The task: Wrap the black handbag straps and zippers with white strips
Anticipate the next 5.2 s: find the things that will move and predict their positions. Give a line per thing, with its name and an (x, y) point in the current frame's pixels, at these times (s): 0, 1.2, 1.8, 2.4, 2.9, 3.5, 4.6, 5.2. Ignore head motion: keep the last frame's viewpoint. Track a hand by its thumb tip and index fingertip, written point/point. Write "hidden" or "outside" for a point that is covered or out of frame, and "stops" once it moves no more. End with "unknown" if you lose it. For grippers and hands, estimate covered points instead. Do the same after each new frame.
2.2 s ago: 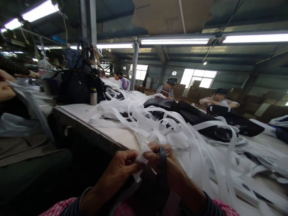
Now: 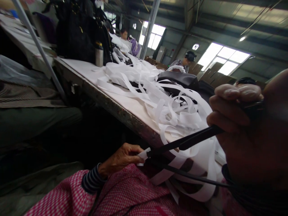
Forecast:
black strap with metal clasps: (202, 135) (250, 104) (249, 114) (236, 119) (205, 137) (174, 151) (176, 142) (187, 148)
white sleeve strip: (144, 156) (139, 160) (140, 156) (150, 146) (141, 153) (140, 141) (149, 152) (136, 169)
left hand: (145, 161)/(146, 160) (155, 155)/(155, 160) (166, 169)/(156, 164) (163, 154)/(156, 149) (169, 161)/(159, 154) (147, 147)/(142, 147) (156, 160)/(163, 144) (156, 178)/(165, 162)
right hand: outside/(250, 100) (228, 80)/(205, 109) (214, 87)/(191, 115) (214, 93)/(184, 112) (176, 120)/(160, 132) (188, 152)/(177, 155) (184, 142)/(181, 147) (188, 154)/(183, 153)

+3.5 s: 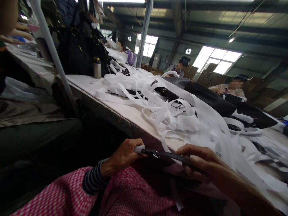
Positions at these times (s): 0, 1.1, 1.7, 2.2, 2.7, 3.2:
black strap with metal clasps: (173, 157) (173, 147) (185, 153) (172, 162) (166, 163) (172, 165)
white sleeve strip: (139, 149) (148, 160) (135, 179) (145, 170) (151, 164) (137, 185)
left hand: (147, 155)/(142, 155) (156, 167)/(162, 150) (156, 188)/(165, 169) (162, 185)/(164, 174) (162, 174)/(166, 170) (154, 166)/(153, 175)
right hand: (186, 157)/(176, 161) (179, 147)/(179, 152) (185, 159)/(180, 158) (182, 169)/(180, 167) (168, 169)/(165, 165) (193, 166)/(189, 164)

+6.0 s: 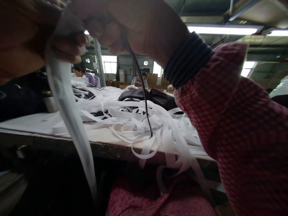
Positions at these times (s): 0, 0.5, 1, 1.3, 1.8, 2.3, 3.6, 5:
black strap with metal clasps: (137, 66) (136, 56) (110, 47) (98, 66) (103, 53) outside (128, 123) (67, 132)
white sleeve strip: (72, 114) (78, 107) (69, 113) (56, 145) (83, 122) (91, 94) (122, 126) (83, 129)
right hand: outside/(83, 19) (95, 34)/(105, 32) (100, 43)/(106, 43) (117, 59)/(121, 62) (111, 39)/(114, 41) outside (129, 109)/(125, 111) (99, 139)/(90, 149)

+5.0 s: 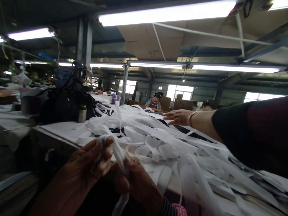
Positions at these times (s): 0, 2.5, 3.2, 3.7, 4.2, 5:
black strap with metal clasps: (104, 147) (129, 181) (122, 139) (139, 150) (158, 162) (131, 169)
white sleeve strip: (115, 147) (129, 179) (121, 142) (167, 194) (155, 158) (130, 166)
left hand: (106, 149)/(109, 144) (136, 178)/(133, 197) (129, 147)/(126, 145) unknown
right hand: (125, 160)/(114, 169) (140, 173)/(136, 181) (124, 215)/outside (179, 189)/(168, 173) (168, 183)/(158, 178) (147, 199)/(143, 185)

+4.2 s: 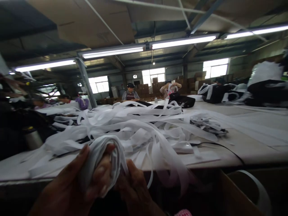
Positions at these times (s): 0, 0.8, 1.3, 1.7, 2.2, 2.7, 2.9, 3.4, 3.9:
black strap with metal clasps: (108, 162) (87, 180) (69, 208) hidden hidden hidden hidden (86, 163) (93, 163)
white sleeve strip: (104, 159) (85, 178) (66, 207) (75, 176) (92, 165) (93, 164) (96, 158) (78, 162) (93, 163)
right hand: (116, 179)/(114, 175) (102, 203)/(101, 190) (89, 189)/(88, 190) (92, 173)/(78, 174) (102, 165)/(98, 163) (102, 159)/(101, 160) (101, 161)/(98, 161) (125, 147)/(124, 149) (100, 169)/(97, 161)

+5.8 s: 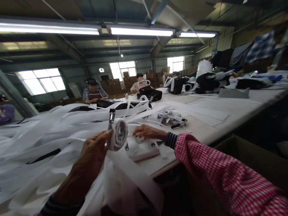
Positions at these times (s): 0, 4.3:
right hand: (138, 137)/(134, 138) (131, 131)/(133, 129)

